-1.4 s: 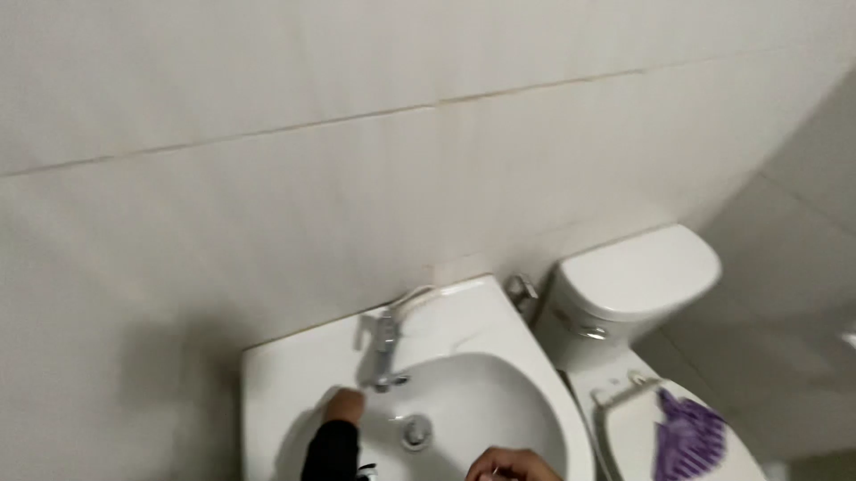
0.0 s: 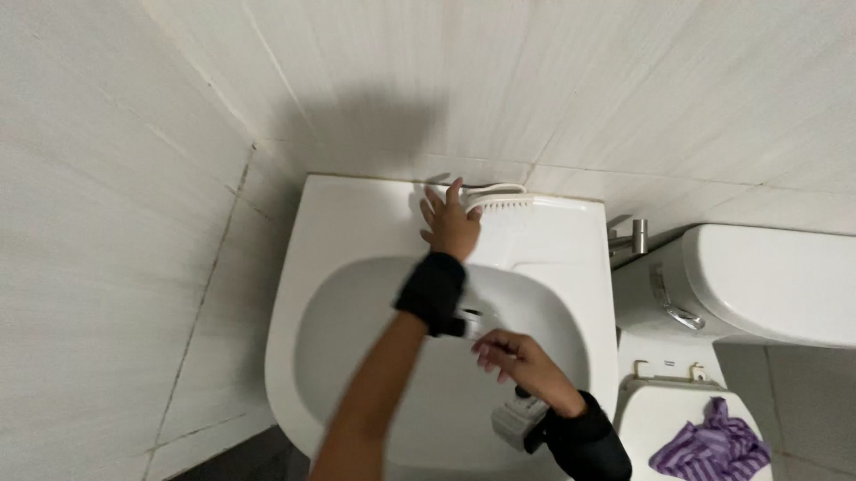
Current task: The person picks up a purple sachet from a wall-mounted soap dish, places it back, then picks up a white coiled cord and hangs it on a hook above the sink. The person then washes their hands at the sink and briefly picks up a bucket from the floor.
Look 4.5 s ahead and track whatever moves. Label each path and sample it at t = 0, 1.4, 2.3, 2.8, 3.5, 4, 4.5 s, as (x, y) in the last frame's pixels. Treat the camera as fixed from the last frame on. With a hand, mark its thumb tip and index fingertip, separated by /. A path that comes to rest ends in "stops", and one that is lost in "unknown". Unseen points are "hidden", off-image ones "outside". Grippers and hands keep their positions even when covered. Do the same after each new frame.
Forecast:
left hand: (465, 215)/(449, 174) (398, 264)/(402, 262) (435, 287)/(436, 282) (433, 293)/(430, 299) (431, 281)/(433, 283) (431, 273)/(432, 282) (394, 294)/(391, 279)
right hand: (485, 346)/(475, 352) (422, 289)/(420, 291) (430, 292)/(428, 281) (434, 280)/(429, 285) (446, 286)/(433, 279) (429, 276)/(431, 293) (414, 274)/(416, 275)

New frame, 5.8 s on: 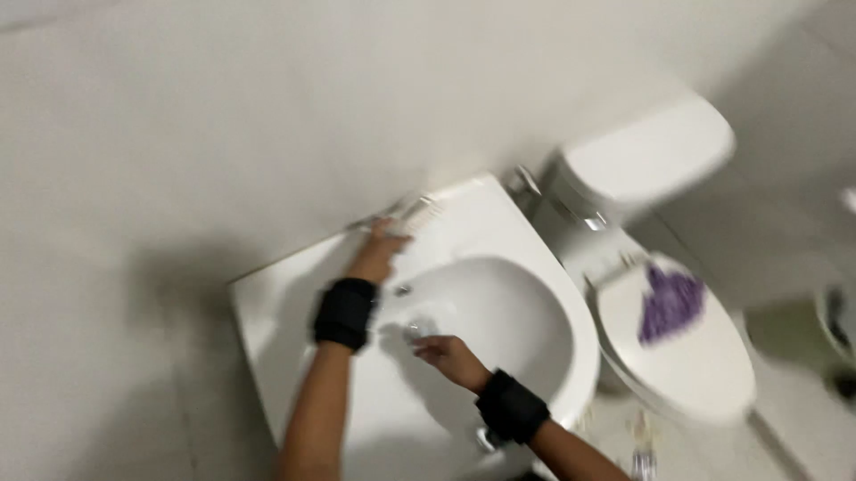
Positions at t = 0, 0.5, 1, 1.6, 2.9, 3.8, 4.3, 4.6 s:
chrome faucet lever handle: (373, 226) (401, 235) hidden hidden hidden hidden hidden hidden
left hand: (386, 260)/(409, 239) (461, 313)/(469, 283) unknown
right hand: (430, 356)/(418, 342) (490, 369)/(496, 328) outside outside outside outside outside outside

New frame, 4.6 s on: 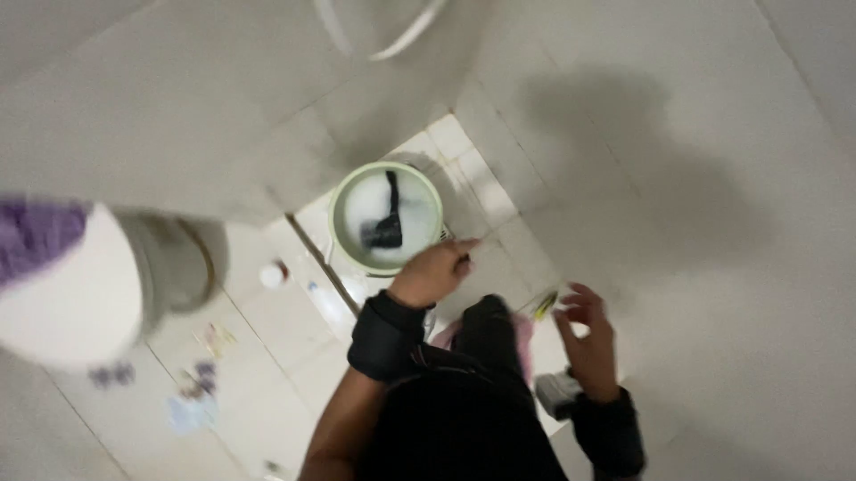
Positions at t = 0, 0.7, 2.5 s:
left hand: (466, 269)/(472, 243) (415, 335)/(397, 306) (249, 451)/(245, 438)
right hand: (562, 316)/(580, 290) (537, 254)/(509, 228) (324, 309)/(298, 311)

